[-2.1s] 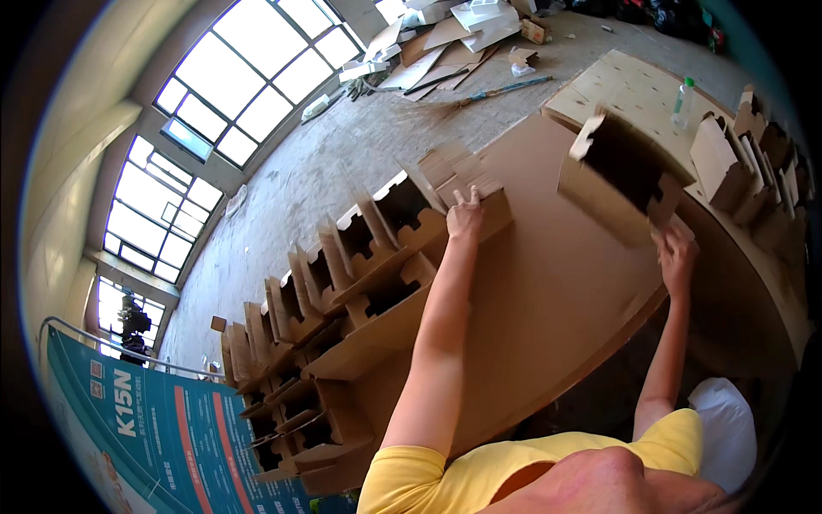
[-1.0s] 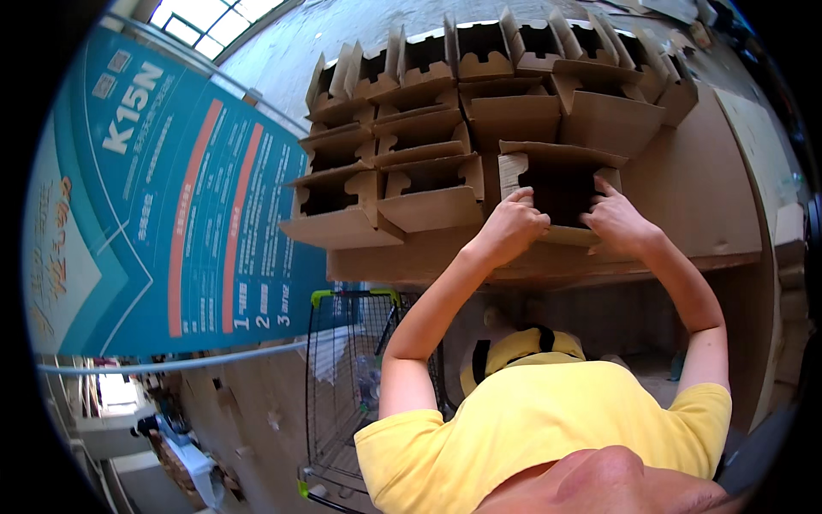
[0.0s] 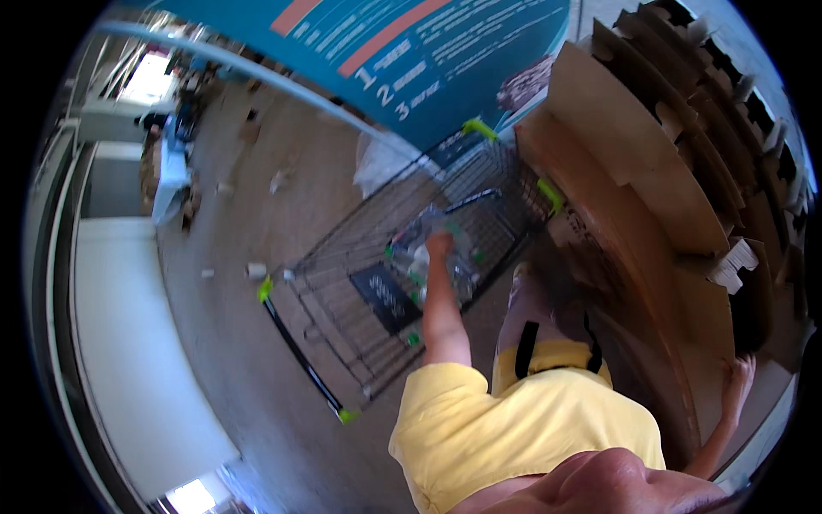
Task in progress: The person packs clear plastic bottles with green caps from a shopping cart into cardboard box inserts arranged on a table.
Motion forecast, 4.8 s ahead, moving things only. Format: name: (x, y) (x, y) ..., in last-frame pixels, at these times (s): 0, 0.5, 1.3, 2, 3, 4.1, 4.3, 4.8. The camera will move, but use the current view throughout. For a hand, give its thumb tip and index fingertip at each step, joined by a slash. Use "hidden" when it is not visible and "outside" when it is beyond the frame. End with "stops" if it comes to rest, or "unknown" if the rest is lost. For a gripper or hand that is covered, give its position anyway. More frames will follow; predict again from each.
wide brown cardboard box: (719, 308) (726, 324) (728, 298) (741, 301) (737, 297) (731, 325) (731, 328) (725, 305)
clear bottle with green cap: (452, 244) (452, 253) (510, 155) (717, 306) hidden hidden hidden hidden
left hand: (453, 237)/(449, 236) (464, 235)/(457, 235) (469, 164)/(492, 117) (699, 298)/(712, 285) (696, 206)/(702, 182) (452, 298)/(450, 290) (450, 298)/(447, 292) (444, 307)/(440, 289)
right hand: (729, 364)/(732, 359) (722, 394)/(731, 389) (711, 361)/(715, 367) (719, 352)/(724, 354) (732, 350)/(737, 350) (747, 376)/(752, 368) (749, 380)/(755, 372) (740, 368)/(750, 360)

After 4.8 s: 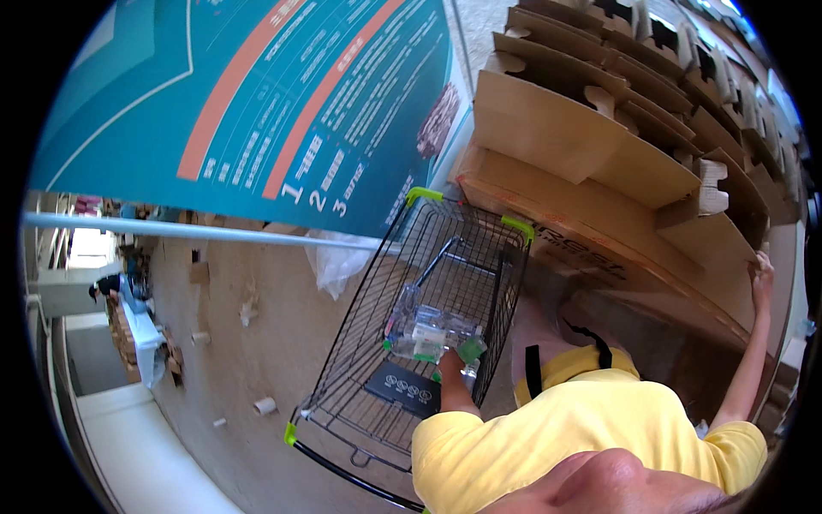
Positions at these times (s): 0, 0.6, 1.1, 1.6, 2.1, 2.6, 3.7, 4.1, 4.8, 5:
wide brown cardboard box: (713, 225) (716, 217) (734, 221) (748, 233) (751, 221) (741, 221) (722, 231) (730, 238) (777, 256) (776, 236)
clear bottle with green cap: (466, 350) (444, 352) (644, 193) (707, 237) (695, 228) hidden hidden hidden hidden hidden
left hand: (463, 366)/(451, 352) (452, 365)/(432, 352) (657, 232)/(625, 146) (697, 245)/(698, 222) (682, 246)/(677, 233) (710, 226)/(705, 190) (690, 220)/(724, 191) (702, 235)/(738, 212) (766, 250)/(786, 237) (762, 222)/(784, 216)
right hand: (753, 266)/(758, 253) (746, 267)/(750, 260) (737, 271)/(742, 262) (738, 274)/(743, 274) (736, 269)/(742, 271) (735, 253)/(746, 235) (705, 263)/(715, 257) (707, 264)/(718, 254) (762, 269)/(766, 267) (764, 247)/(768, 245)

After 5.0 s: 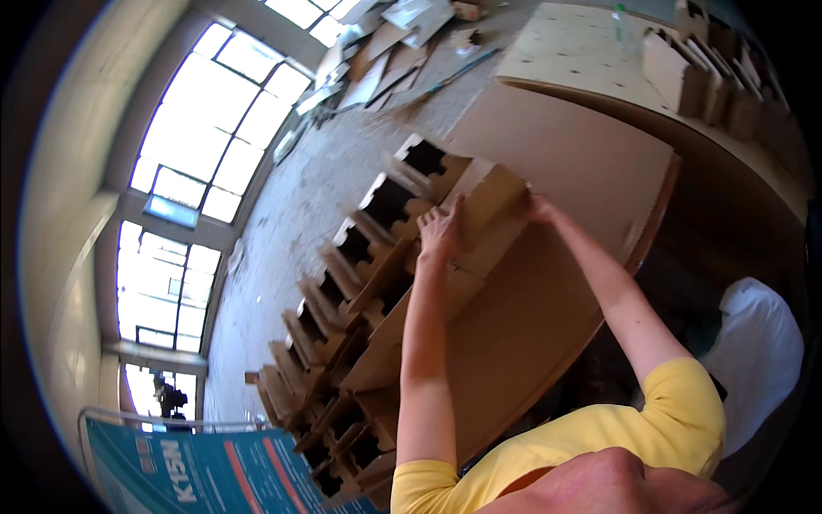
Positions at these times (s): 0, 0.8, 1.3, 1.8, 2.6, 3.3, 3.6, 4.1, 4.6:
narrow brown cardboard box: (673, 72) (671, 70) (667, 82) (591, 271) (431, 449) (448, 396) (452, 379) (456, 369) (454, 380)
left hand: (467, 250)/(458, 193) (463, 258)/(451, 199) (463, 252)/(451, 197) (499, 307)/(477, 259) (440, 470)/(434, 466) outside outside outside outside
right hand: (510, 216)/(513, 190) (681, 76)/(688, 54) (681, 95)/(684, 86) (625, 283)/(626, 279) (477, 423)/(469, 423) (474, 363)/(472, 361) (476, 346)/(475, 345) (486, 337)/(481, 341) (491, 345)/(482, 348)

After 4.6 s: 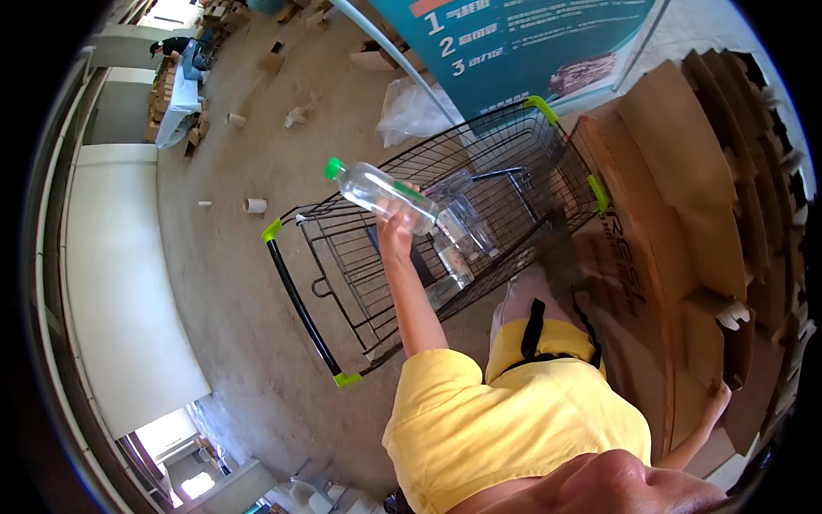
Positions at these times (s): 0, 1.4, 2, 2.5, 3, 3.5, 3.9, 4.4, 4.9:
narrow brown cardboard box: (717, 337) (715, 340) (721, 343) (708, 338) (732, 304) (752, 305) stops
narrow brown cardboard box: outside outside outside outside outside outside outside outside (668, 506)
left hand: (401, 212)/(393, 180) (708, 342)/(726, 333) (720, 323)/(756, 321) (691, 314)/(728, 340) (733, 283)/(755, 306) (732, 352)/(746, 356) (661, 424)/(678, 431) stops
right hand: (714, 385)/(717, 374) (707, 383)/(715, 379) (716, 367)/(734, 373) (687, 365)/(703, 370) (712, 329)/(717, 333) (694, 410)/(698, 406) outside outside outside

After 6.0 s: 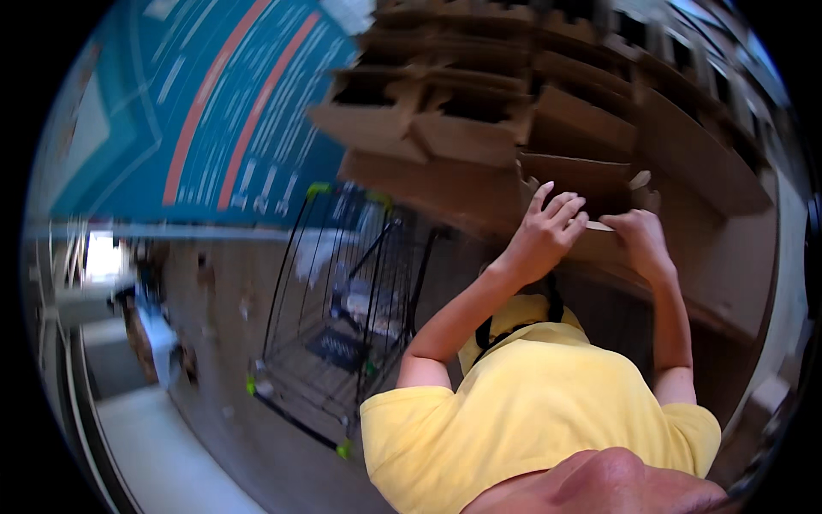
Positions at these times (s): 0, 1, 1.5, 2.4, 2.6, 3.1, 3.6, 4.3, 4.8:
narrow brown cardboard box: (584, 199) (591, 190) (584, 192) (622, 209) (599, 189) (634, 154) (602, 168) (608, 179) (633, 195)
clear bottle with green cap: hidden (401, 353) (378, 336) (619, 152) (595, 194) hidden hidden hidden hidden
left hand: (570, 228)/(580, 217) (409, 355)/(400, 340) (374, 336)/(371, 330) (616, 198)/(616, 143) (569, 204)/(585, 175) (577, 194)/(590, 169) (548, 201)/(542, 187) (519, 211)/(543, 162) (536, 215)/(565, 172)
right hand: (617, 235)/(612, 233) (659, 211)/(658, 208) (654, 214)/(653, 209) (601, 224)/(599, 220) (593, 229)/(589, 223) (610, 225)/(620, 198) (603, 216)/(611, 194) (594, 224)/(617, 179) (599, 238)/(623, 192)

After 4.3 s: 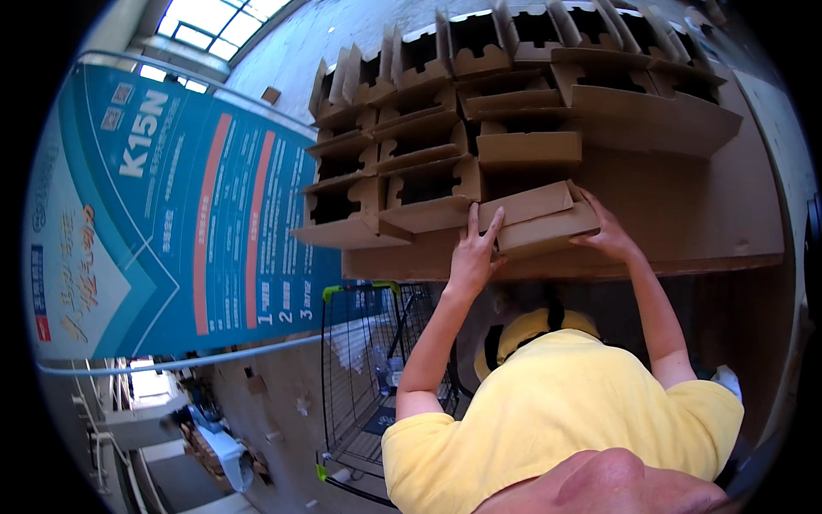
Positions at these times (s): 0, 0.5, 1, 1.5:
narrow brown cardboard box: (539, 221) (549, 227) (633, 187) (624, 158)
left hand: (501, 260)/(501, 209) (517, 257)/(524, 210) (597, 197)/(614, 153) (582, 168)/(600, 135)
right hand: (572, 242)/(579, 187) (583, 251)/(589, 197) (660, 214)/(666, 191) (677, 189)/(685, 186)

